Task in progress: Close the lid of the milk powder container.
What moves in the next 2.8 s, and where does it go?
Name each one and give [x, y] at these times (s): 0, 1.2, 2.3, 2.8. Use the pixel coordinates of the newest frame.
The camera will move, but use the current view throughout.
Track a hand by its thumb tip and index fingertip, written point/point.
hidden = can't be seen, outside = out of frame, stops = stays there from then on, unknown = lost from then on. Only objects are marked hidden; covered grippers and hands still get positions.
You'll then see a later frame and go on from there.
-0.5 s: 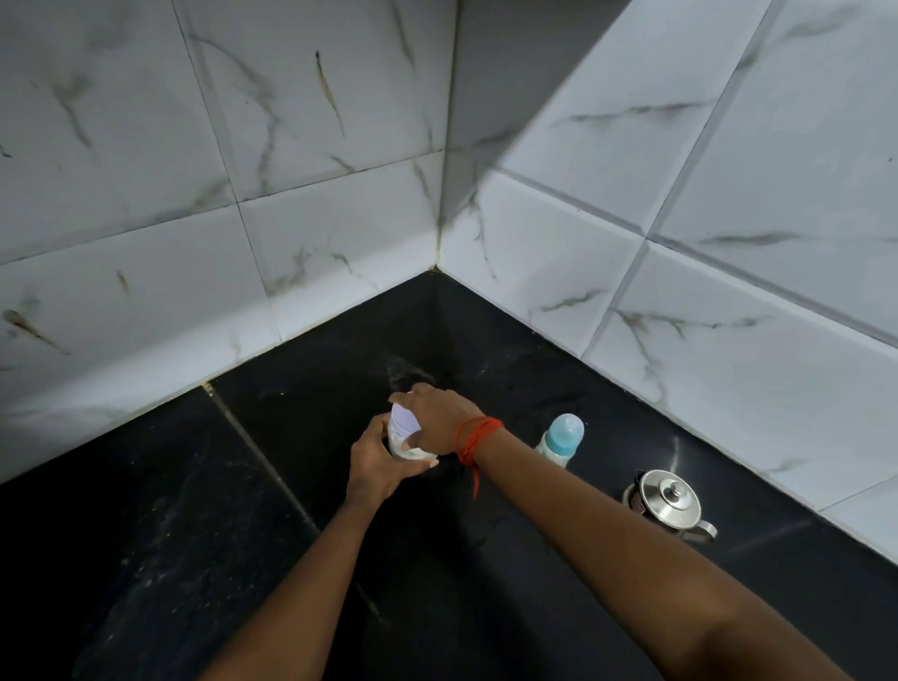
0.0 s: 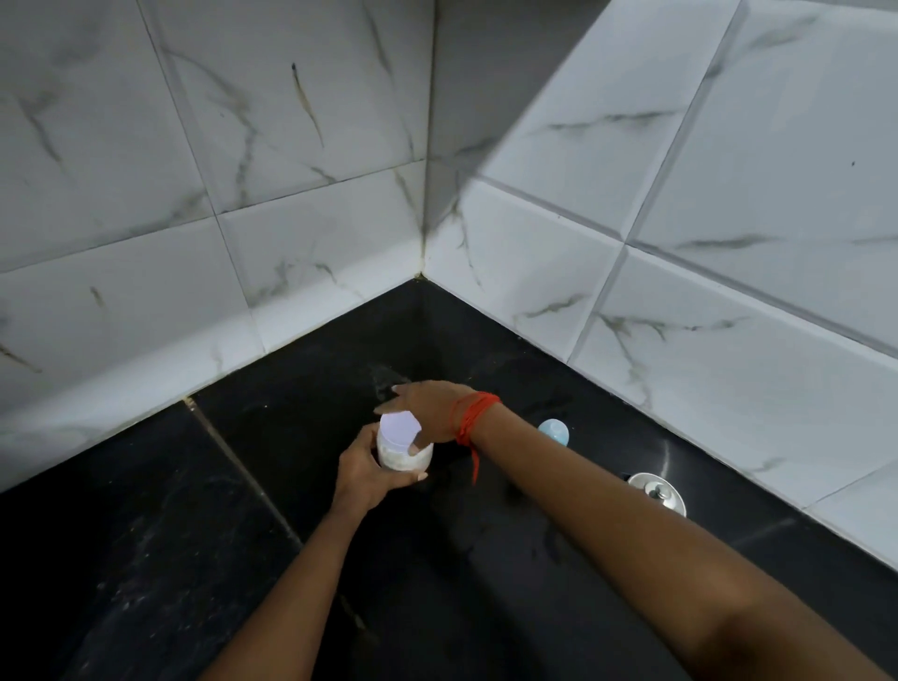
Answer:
small steel pot with lid: [655, 498] [655, 498] [611, 386] [485, 440]
left hand: [424, 481]/[390, 436] [426, 509]/[370, 477] [455, 540]/[408, 503] [457, 539]/[408, 502]
right hand: [414, 448]/[392, 406] [495, 427]/[501, 400] [612, 404]/[616, 352] [482, 456]/[468, 411]

